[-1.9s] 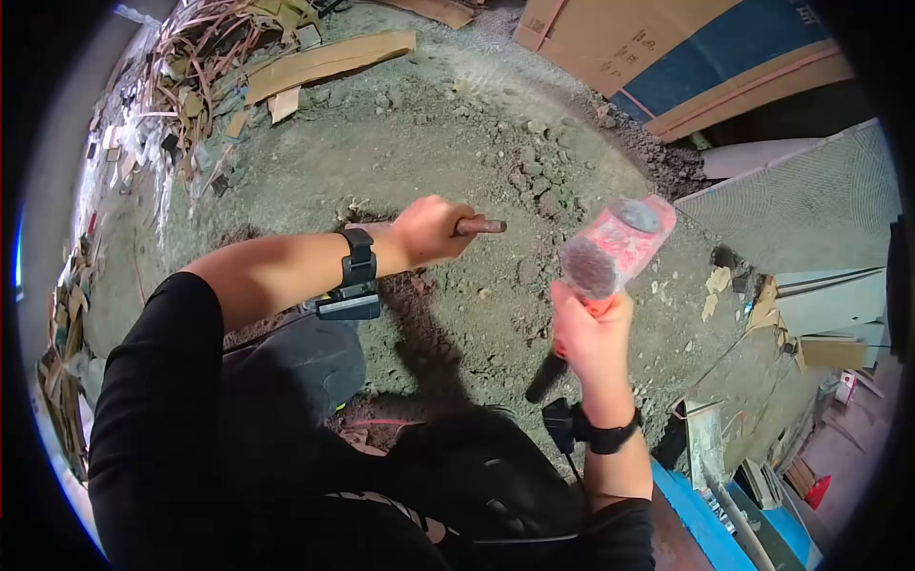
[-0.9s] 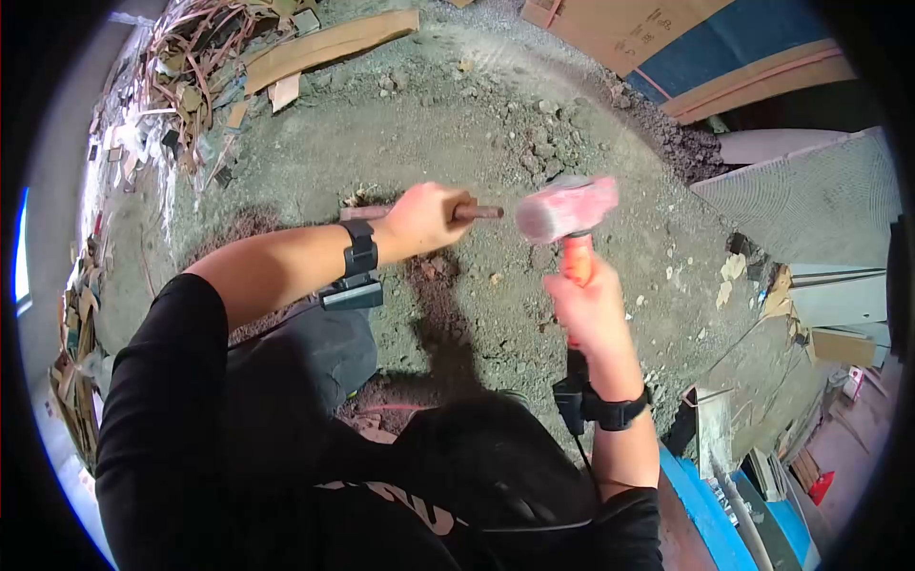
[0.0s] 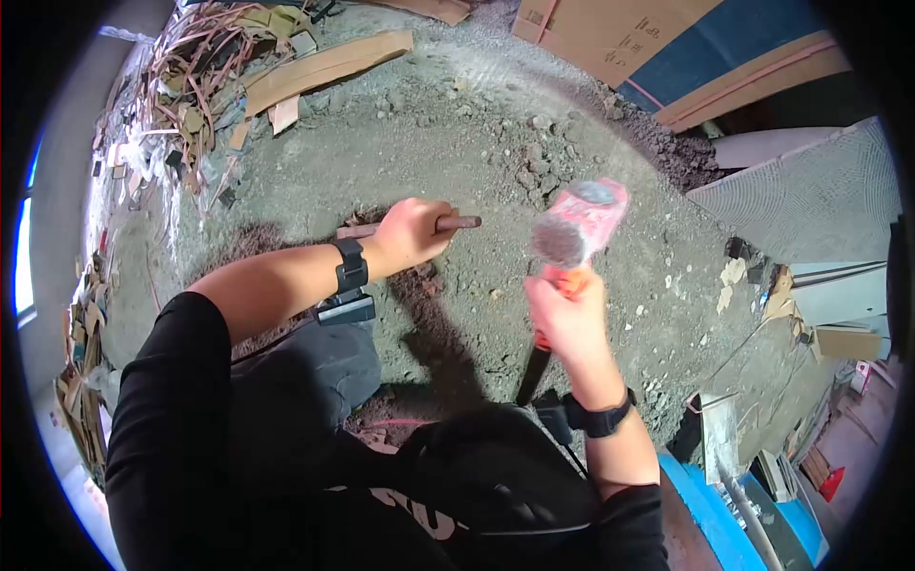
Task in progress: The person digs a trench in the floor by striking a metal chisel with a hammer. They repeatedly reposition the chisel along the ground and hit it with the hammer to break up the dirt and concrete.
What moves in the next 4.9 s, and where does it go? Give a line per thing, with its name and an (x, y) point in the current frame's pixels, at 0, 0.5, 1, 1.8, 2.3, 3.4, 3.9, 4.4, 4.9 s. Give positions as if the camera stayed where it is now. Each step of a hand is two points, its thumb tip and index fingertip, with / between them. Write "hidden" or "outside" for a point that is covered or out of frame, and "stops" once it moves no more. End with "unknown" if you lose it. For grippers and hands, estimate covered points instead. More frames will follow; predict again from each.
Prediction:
red sledgehammer with orange and black handle: (569, 268) (506, 264) (567, 251) (521, 258) (581, 258) (516, 284) (526, 280) (483, 263) (534, 258)
long rusty metal chisel: (410, 227) (397, 230) (415, 219) (402, 251) (405, 238) (382, 234) (379, 229) (380, 239) (380, 227)
left hand: (447, 234)/(448, 225) (448, 236)/(449, 228) (459, 220)/(457, 212) (458, 275)/(451, 268) (453, 254)/(450, 248) (427, 245)/(423, 237) (426, 235)/(420, 232) (415, 246)/(411, 239) (424, 231)/(418, 226)
right hand: (529, 286)/(532, 283) (484, 289)/(492, 287) (537, 265)/(545, 268) (502, 278)/(514, 270) (544, 256)/(556, 254) (490, 301)/(499, 300) (474, 296)/(490, 298) (461, 299)/(473, 290) (501, 264)/(517, 266)

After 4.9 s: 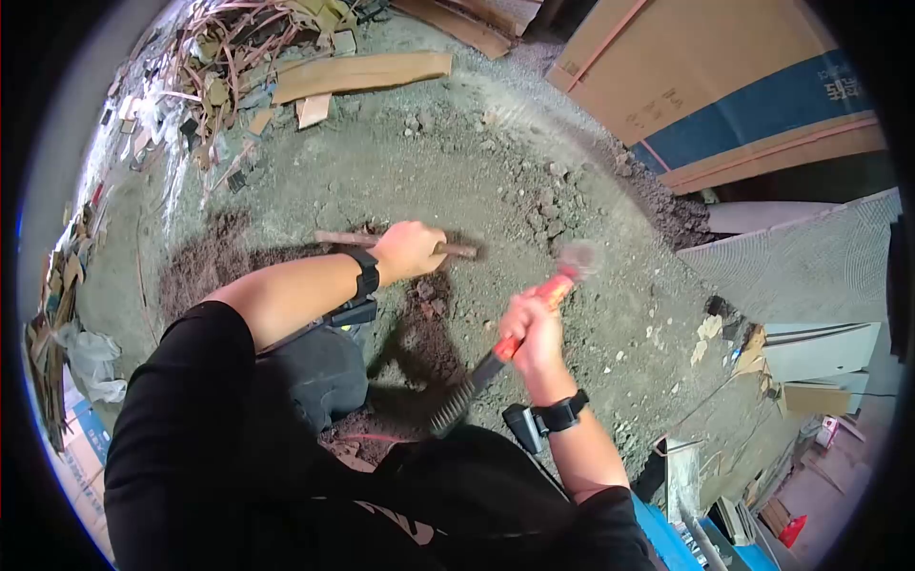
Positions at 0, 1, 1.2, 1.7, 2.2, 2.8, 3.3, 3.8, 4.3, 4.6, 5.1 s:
red sledgehammer with orange and black handle: (546, 297) (470, 285) (515, 289) (539, 306) (536, 299) (535, 302) (541, 331) (438, 222) (344, 226) (456, 264) (432, 134)
long rusty metal chisel: (397, 244) (378, 238) (383, 244) (388, 268) (391, 260) (393, 249) (366, 294) (209, 219) (210, 235) (211, 219) (147, 273)
left hand: (441, 255)/(434, 249) (436, 250)/(429, 247) (439, 261)/(429, 256) (429, 299)/(427, 295) (413, 327)/(409, 323) (421, 304)/(422, 293) (376, 357)/(377, 350) (232, 199)/(222, 226) (239, 218)/(221, 243) (235, 204)/(219, 232) (155, 244)/(159, 269)
right hand: (516, 298)/(530, 302) (438, 306)/(454, 303) (489, 295)/(508, 305) (522, 309)/(536, 319) (515, 306)/(528, 310) (512, 316)/(525, 312) (526, 365)/(529, 368) (447, 265)/(466, 262) (375, 246)/(381, 229) (485, 292)/(498, 274) (428, 174)/(442, 183)

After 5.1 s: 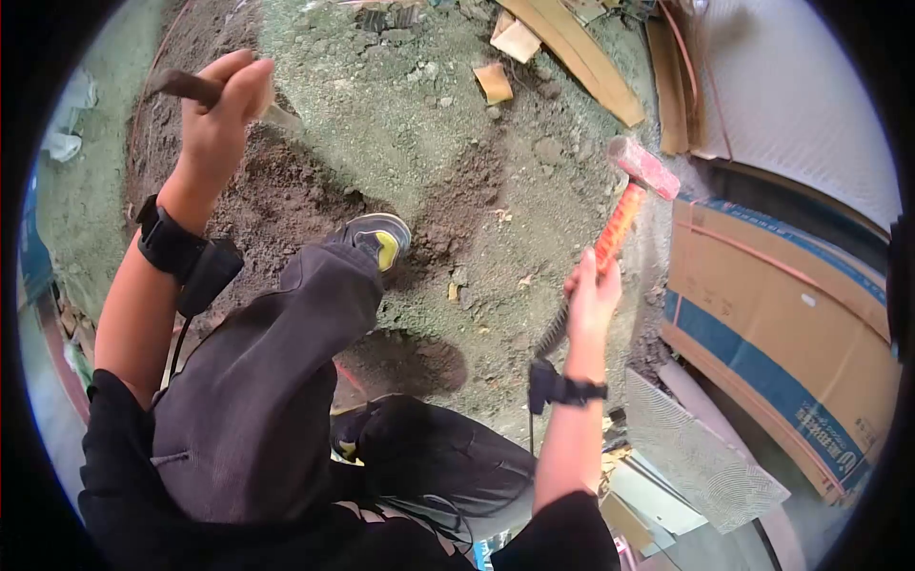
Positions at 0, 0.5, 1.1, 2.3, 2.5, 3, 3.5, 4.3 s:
red sledgehammer with orange and black handle: (619, 226) (552, 207) (520, 226) (634, 371) (578, 319) (608, 331) (625, 360) (599, 340)
long rusty metal chisel: (222, 97) (160, 186) (438, 229) (518, 213) (514, 216) stops
left hand: (267, 62)/(246, 104) (190, 138)/(190, 163) (460, 301)/(460, 289) (547, 249)/(555, 241) (544, 252)/(546, 245) (544, 247)/(545, 240) (536, 252)/(537, 243) (538, 252)/(536, 240)
right hand: (590, 252)/(586, 259) (526, 241)/(528, 251) (509, 249)/(510, 251) (617, 346)/(611, 356) (550, 324)/(556, 333) (570, 325)/(577, 334) (619, 338)/(610, 356) (575, 330)/(578, 341)

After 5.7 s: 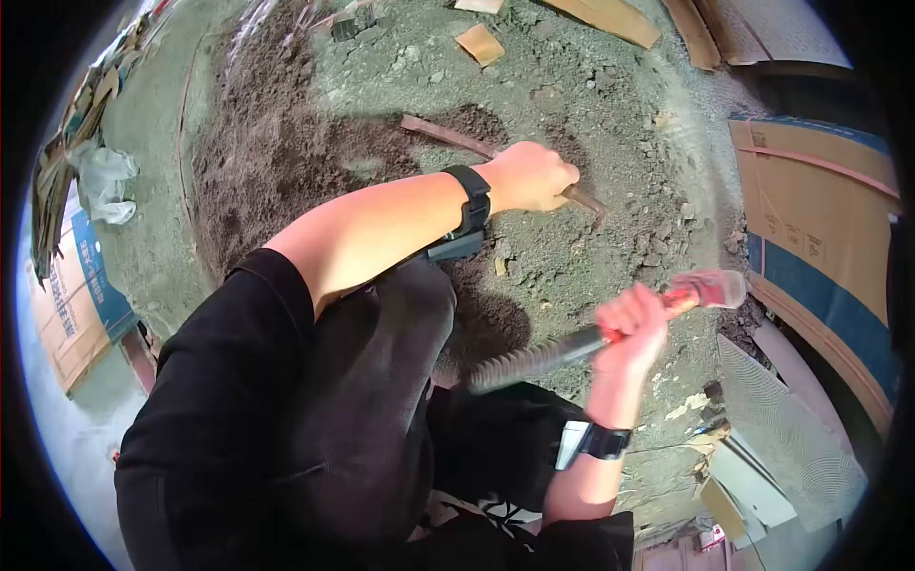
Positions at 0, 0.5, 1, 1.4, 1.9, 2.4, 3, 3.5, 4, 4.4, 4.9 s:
red sledgehammer with orange and black handle: (665, 307) (660, 310) (597, 272) (586, 277) (595, 282) (658, 306) (592, 257) (625, 306) (604, 281) (611, 300) (622, 303)
long rusty metal chisel: (508, 161) (507, 165) (509, 173) (497, 169) (496, 168) (499, 157) (502, 157) (494, 176) (473, 195) (437, 214) (502, 239)
left hand: (559, 198)/(558, 187) (556, 199)/(553, 189) (550, 206)/(547, 196) (547, 211)/(546, 197) (538, 198)/(538, 187) (547, 186)/(546, 175) (543, 183)/(543, 171) (539, 216)/(535, 203) (515, 247)/(511, 236) (452, 282)/(457, 275) (509, 310)/(510, 298)
right hand: (640, 287)/(646, 294) (617, 291)/(627, 299) (559, 287)/(574, 291) (548, 294)/(563, 292) (556, 294)/(571, 296) (619, 300)/(631, 303) (548, 277)/(562, 282) (622, 290)/(632, 310) (598, 271)/(614, 295) (605, 293)/(618, 317) (615, 300)/(627, 320)

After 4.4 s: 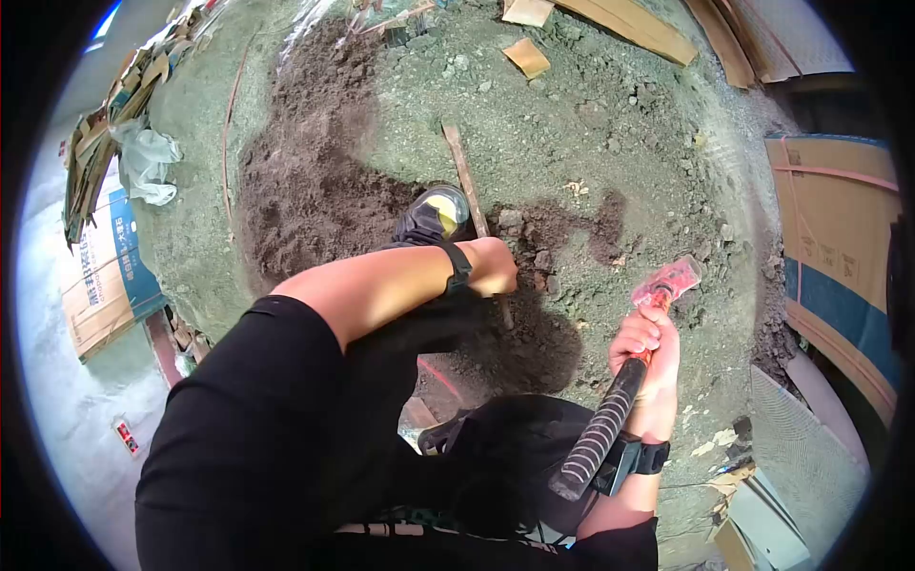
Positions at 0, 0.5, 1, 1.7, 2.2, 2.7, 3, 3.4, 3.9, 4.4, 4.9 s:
red sledgehammer with orange and black handle: (652, 311) (663, 314) (673, 324) (700, 342) (723, 348) (694, 345) (682, 344) (687, 340) (747, 452) (730, 443) (725, 410)
long rusty metal chisel: (479, 221) (544, 244) (516, 244) (556, 218) (569, 290) (569, 352) (569, 365) (575, 285) (587, 256) (606, 267) (598, 265)
left hand: (490, 291)/(495, 285) (547, 318)/(549, 306) (523, 309)/(530, 297) (581, 248)/(559, 228) (602, 320)/(573, 308) (595, 455)/(574, 438) (598, 443)/(592, 437) (585, 292)/(581, 283) (613, 262)/(588, 251) (621, 324)/(607, 292) (610, 244)/(567, 241)
right hand: (646, 304)/(659, 329) (656, 312)/(667, 332) (665, 319)/(674, 338) (669, 328)/(667, 332) (705, 337)/(686, 341) (707, 337)/(702, 344) (695, 339)/(692, 343) (689, 349)/(687, 357) (700, 517)/(694, 507) (700, 504)/(691, 499) (705, 467)/(698, 463)

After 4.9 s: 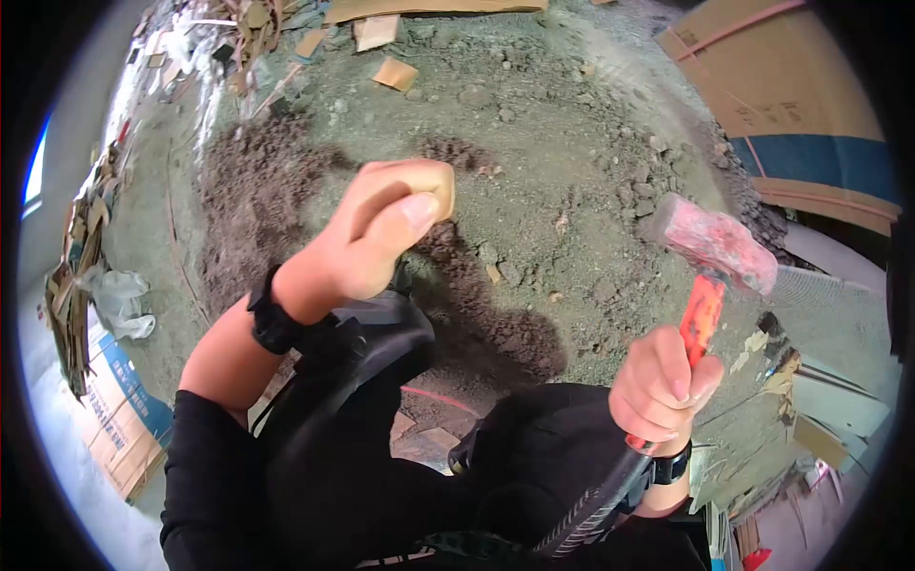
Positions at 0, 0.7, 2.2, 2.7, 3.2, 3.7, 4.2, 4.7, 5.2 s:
red sledgehammer with orange and black handle: (698, 317) (706, 321) (740, 371) (745, 378) (726, 364) (764, 428) (696, 347) (690, 355) (682, 405)
long rusty metal chisel: (467, 230) (451, 233) (572, 325) (535, 294) (514, 244) (514, 230) (504, 214) (464, 206) (514, 201)
left hand: (438, 202)/(419, 221) (486, 273)/(448, 239) (654, 424)/(577, 420) (626, 441)/(553, 440) (561, 255)/(490, 244) (588, 279)/(540, 255) (563, 273)/(545, 260) (524, 244)/(497, 238) (554, 234)/(569, 226)
right hand: (704, 392)/(691, 391) (698, 420)/(680, 413) (741, 469)/(724, 483) (735, 471)/(723, 485) (727, 452)/(706, 471) (745, 532)/(703, 565) (696, 304)/(725, 282) (715, 325)/(702, 335) (719, 370)/(707, 385)

